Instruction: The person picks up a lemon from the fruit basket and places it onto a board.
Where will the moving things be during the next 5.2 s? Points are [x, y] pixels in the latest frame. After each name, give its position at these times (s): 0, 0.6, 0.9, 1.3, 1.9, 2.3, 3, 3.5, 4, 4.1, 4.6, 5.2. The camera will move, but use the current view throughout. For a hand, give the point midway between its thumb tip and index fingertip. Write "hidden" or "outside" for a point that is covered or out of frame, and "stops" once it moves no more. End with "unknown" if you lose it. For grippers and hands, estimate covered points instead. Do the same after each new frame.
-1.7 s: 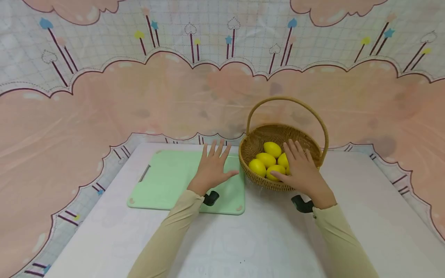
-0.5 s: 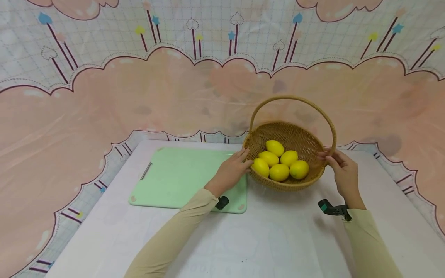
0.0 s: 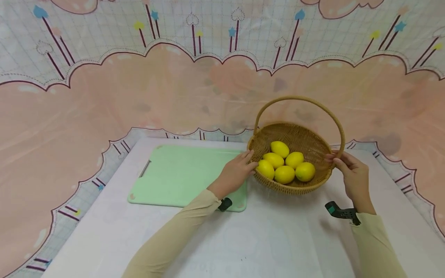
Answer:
yellow lemon: [265, 169] [265, 169] [265, 169] [265, 169] [265, 169] [268, 168] [270, 169] [272, 169] [274, 169] [274, 169] [276, 170] [283, 159]
left hand: [251, 168] [252, 159] [257, 153] [267, 149] [267, 158] [267, 163] [269, 166] [271, 167] [272, 169] [272, 169] [273, 171] [280, 159]

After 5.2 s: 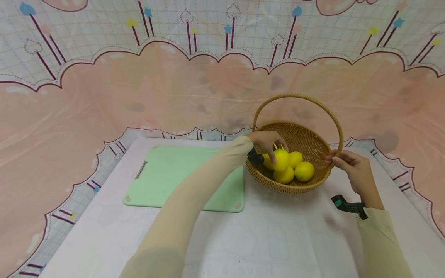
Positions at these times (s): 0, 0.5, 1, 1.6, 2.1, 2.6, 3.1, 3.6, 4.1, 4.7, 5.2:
yellow lemon: [280, 160] [277, 149] [261, 144] [213, 137] [182, 140] [163, 146] [166, 153] [169, 150] [169, 151] [170, 148] [166, 153]
left hand: [278, 158] [274, 149] [256, 143] [207, 136] [175, 139] [157, 145] [159, 153] [160, 151] [164, 149] [164, 148] [160, 152]

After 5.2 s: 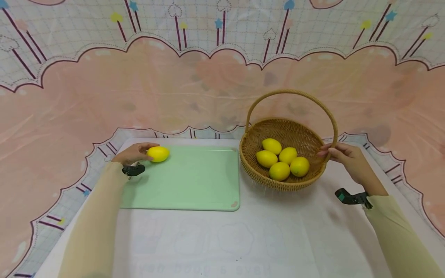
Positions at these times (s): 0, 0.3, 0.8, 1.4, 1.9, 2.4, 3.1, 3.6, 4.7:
left hand: [153, 152] [150, 152] [151, 151] [149, 134] [178, 124] [226, 130] [279, 146] [283, 154] [280, 166]

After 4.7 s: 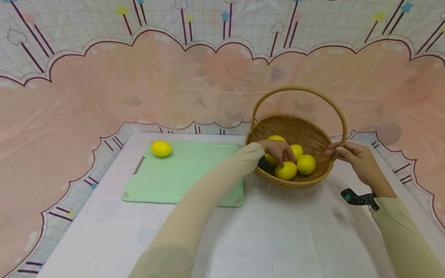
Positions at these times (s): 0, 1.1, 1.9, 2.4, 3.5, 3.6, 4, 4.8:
left hand: [285, 163] [285, 169] [285, 172] [284, 172] [282, 172] [282, 172] [280, 171] [284, 170]

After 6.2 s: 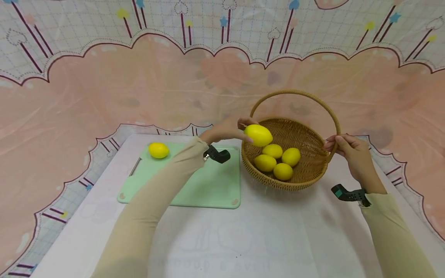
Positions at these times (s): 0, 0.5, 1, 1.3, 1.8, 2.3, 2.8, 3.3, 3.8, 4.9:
yellow lemon: [259, 135] [225, 134] [220, 146] [213, 148] [196, 145] [191, 147] [190, 149] stops
left hand: [251, 134] [219, 133] [215, 146] [207, 147] [191, 144] [185, 146] stops

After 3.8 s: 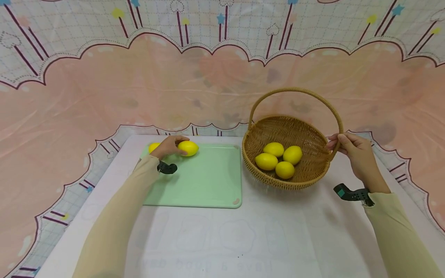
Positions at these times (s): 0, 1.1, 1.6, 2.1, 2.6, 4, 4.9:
left hand: [184, 146] [184, 148] [186, 145] [186, 142] [183, 145] [181, 147] [204, 136]

